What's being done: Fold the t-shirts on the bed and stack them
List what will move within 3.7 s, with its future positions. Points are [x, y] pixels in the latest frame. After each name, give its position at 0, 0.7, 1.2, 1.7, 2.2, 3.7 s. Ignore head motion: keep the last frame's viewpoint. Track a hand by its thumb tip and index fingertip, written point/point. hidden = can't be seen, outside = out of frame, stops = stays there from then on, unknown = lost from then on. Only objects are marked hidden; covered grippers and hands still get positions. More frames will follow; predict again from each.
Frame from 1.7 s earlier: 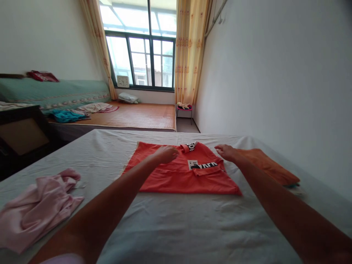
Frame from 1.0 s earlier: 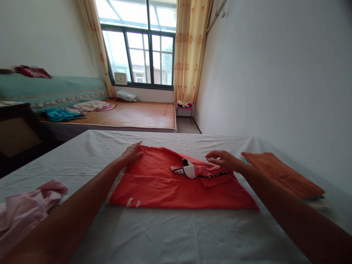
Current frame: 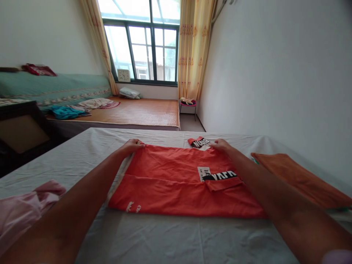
red printed t-shirt: [181, 180] [189, 193] [191, 193] [180, 187] [183, 188] [181, 184]
left hand: [148, 147]/[145, 147] [130, 175]/[133, 173] [124, 171]/[136, 168] [213, 196]/[218, 179] [219, 192]/[220, 191] [209, 182]/[208, 170]
right hand: [209, 145]/[214, 147] [240, 182]/[235, 180] [243, 189]/[234, 182] [250, 224]/[231, 200] [254, 215]/[243, 207] [230, 181]/[226, 170]

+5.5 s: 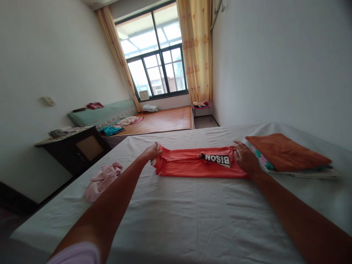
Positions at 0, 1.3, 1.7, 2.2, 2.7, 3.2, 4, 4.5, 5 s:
red printed t-shirt: [198, 162] [199, 160] [198, 160] [206, 159] [189, 158] [189, 160] [187, 160] [250, 131] [287, 145]
right hand: [236, 152]/[231, 146] [235, 153]/[229, 151] [232, 156]/[225, 154] [233, 156]/[226, 154] [198, 159]/[194, 152] [204, 155]/[204, 151] [200, 158]/[204, 151] [266, 129]/[268, 118] [271, 145]/[268, 139]

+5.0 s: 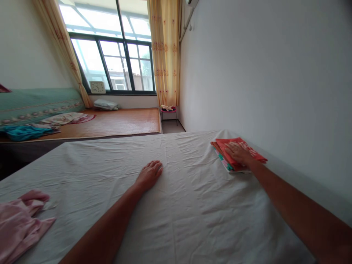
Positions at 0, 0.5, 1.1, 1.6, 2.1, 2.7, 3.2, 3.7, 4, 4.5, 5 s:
pink t-shirt with red collar: [22, 224] [22, 224] outside [160, 175] [166, 191] [161, 190] [160, 169] [157, 170] [166, 171] [176, 180] [169, 185]
left hand: [161, 170]/[162, 165] [159, 178]/[162, 170] [18, 228]/[20, 227] [141, 154]/[144, 149] [139, 167]/[139, 165] [125, 163]/[122, 163] [124, 161]/[120, 162] [130, 168]/[130, 163] [130, 177]/[136, 181] [147, 173]/[148, 161] [121, 186]/[127, 187]
right hand: [229, 150]/[226, 145] [200, 163]/[194, 155] [171, 181]/[164, 180] [189, 158]/[186, 157] [184, 206]/[175, 195] [193, 196]/[185, 188] [196, 154]/[195, 153] [177, 180]/[169, 176] [190, 168]/[190, 173] [198, 165]/[198, 157] [198, 161]/[197, 159]

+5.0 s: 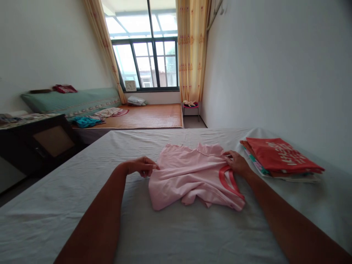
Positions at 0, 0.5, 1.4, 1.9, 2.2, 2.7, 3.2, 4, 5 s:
pink t-shirt with red collar: [195, 176] [192, 176] [190, 168] [188, 168] [188, 166] [194, 176] [189, 177] stops
left hand: [155, 169]/[158, 171] [165, 150]/[169, 147] [167, 163]/[169, 149] [142, 155]/[142, 152] [157, 192]/[164, 186] [154, 193]/[165, 196] [162, 166]/[162, 154] [185, 173]/[189, 162] [157, 156]/[159, 151]
right hand: [225, 157]/[223, 155] [215, 149]/[213, 145] [213, 167]/[209, 163] [214, 167]/[212, 163] [217, 204]/[205, 195] [230, 190]/[231, 193] [206, 174]/[200, 170] [195, 175]/[189, 165] [220, 158]/[218, 151]

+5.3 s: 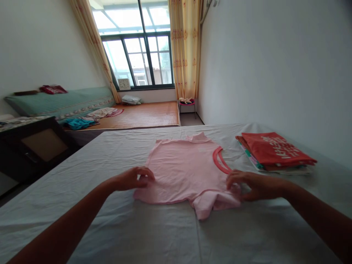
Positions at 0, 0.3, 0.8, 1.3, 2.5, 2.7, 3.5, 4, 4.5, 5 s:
pink t-shirt with red collar: [186, 172] [185, 172] [186, 155] [187, 158] [191, 157] [191, 158] [187, 155] [187, 156] [185, 158] [185, 161]
left hand: [147, 185]/[154, 180] [139, 197]/[149, 196] [154, 152]/[153, 149] [149, 166]/[153, 165] [189, 157]/[191, 148] [188, 157]/[193, 153] [200, 164]/[205, 158] [197, 162]/[199, 159] [163, 149]/[162, 146] [159, 142]/[161, 140]
right hand: [240, 195]/[230, 188] [233, 191]/[229, 192] [218, 150]/[218, 152] [225, 168]/[223, 170] [213, 154]/[212, 149] [212, 155]/[213, 152] [209, 159]/[200, 154] [204, 165]/[202, 154] [203, 166]/[202, 156] [204, 137]/[205, 135]

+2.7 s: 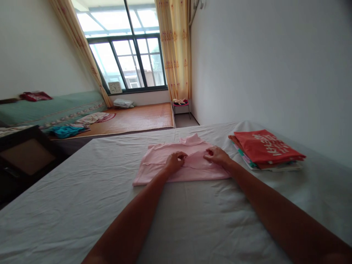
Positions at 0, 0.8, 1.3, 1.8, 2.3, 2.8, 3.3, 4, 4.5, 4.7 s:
pink t-shirt with red collar: [186, 161] [181, 159] [180, 160] [179, 162] [180, 164] [178, 161] [181, 167] stops
left hand: [182, 161]/[187, 156] [195, 168]/[199, 161] [191, 166]/[194, 162] [156, 154]/[155, 151] [152, 147]/[155, 144] [147, 147]/[151, 146] [144, 161]/[149, 160] [181, 170]/[187, 160] [181, 162]/[185, 161] [179, 158]/[181, 158]
right hand: [207, 157]/[208, 154] [203, 162]/[194, 157] [198, 168]/[197, 157] [198, 169]/[197, 158] [198, 138]/[199, 137] [196, 137]/[196, 135] [210, 162]/[203, 157] [206, 152]/[206, 157] [205, 160]/[205, 161] [206, 157]/[208, 161]

